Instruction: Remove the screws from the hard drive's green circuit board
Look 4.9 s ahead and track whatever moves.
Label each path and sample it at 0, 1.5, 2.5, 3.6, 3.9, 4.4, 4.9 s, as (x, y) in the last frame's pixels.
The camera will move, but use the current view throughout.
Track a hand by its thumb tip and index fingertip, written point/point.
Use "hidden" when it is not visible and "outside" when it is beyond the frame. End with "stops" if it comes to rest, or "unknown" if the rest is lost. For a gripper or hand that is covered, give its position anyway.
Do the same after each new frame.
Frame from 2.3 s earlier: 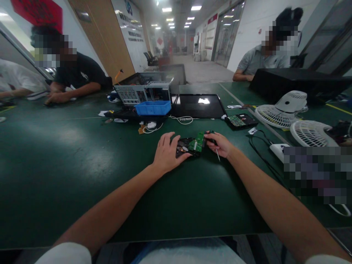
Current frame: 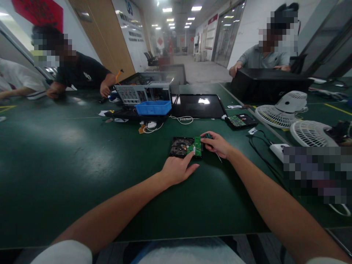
left hand: (198, 166)/(193, 152) (196, 163)/(192, 152) (195, 163)/(193, 153) (181, 150)/(180, 145) (135, 135)/(118, 131) (127, 134)/(112, 135) (137, 135)/(129, 138)

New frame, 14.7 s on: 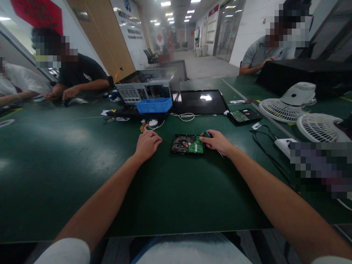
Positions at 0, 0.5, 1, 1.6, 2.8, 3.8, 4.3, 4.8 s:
green-handled screwdriver: (212, 141) (213, 140) (212, 141) (213, 141) (215, 142) (215, 140) (218, 139) (223, 138)
tiny metal screw: hidden (148, 137) (152, 141) (155, 141) (203, 136) (206, 133) (209, 132) (213, 133)
left hand: (161, 141)/(161, 140) (147, 137)/(147, 137) (151, 141)/(152, 141) (155, 141)/(155, 142) (200, 138)/(201, 137) (200, 137)/(208, 133) (203, 142)/(212, 135) (206, 155)/(202, 145)
right hand: (200, 138)/(201, 136) (200, 139)/(201, 136) (200, 138)/(201, 136) (199, 138)/(202, 136) (202, 138)/(204, 140) (205, 135)/(204, 135) (209, 133)/(209, 133) (214, 131)/(215, 131)

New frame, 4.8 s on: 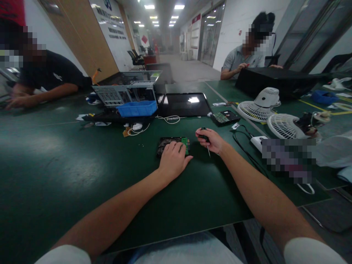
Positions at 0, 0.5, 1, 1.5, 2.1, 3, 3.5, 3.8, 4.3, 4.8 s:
black hard drive: (173, 147) (173, 147) (181, 149) (181, 149) (181, 149) (182, 149) (182, 149) (182, 149) (179, 148) (181, 146)
green circuit board: (184, 145) (185, 146) (191, 147) stops
green-handled screwdriver: (206, 139) (205, 138) (205, 137) (204, 137) (206, 136) (207, 136) (209, 134) (210, 128) (205, 127) (205, 125)
left hand: (191, 156)/(187, 147) (187, 155)/(188, 147) (192, 160)/(199, 154) (193, 161)/(199, 154) (193, 161)/(199, 153) (193, 161)/(199, 153) (193, 161)/(199, 153) (193, 159)/(197, 153) (193, 159)/(194, 149) (193, 160)/(195, 149)
right hand: (198, 132)/(199, 132) (193, 138)/(196, 137) (197, 141)/(198, 142) (195, 140)/(196, 140) (197, 140)/(198, 139) (197, 138)/(199, 137) (199, 135)/(200, 132) (206, 127)/(205, 120) (202, 127)/(206, 116) (201, 127)/(208, 112)

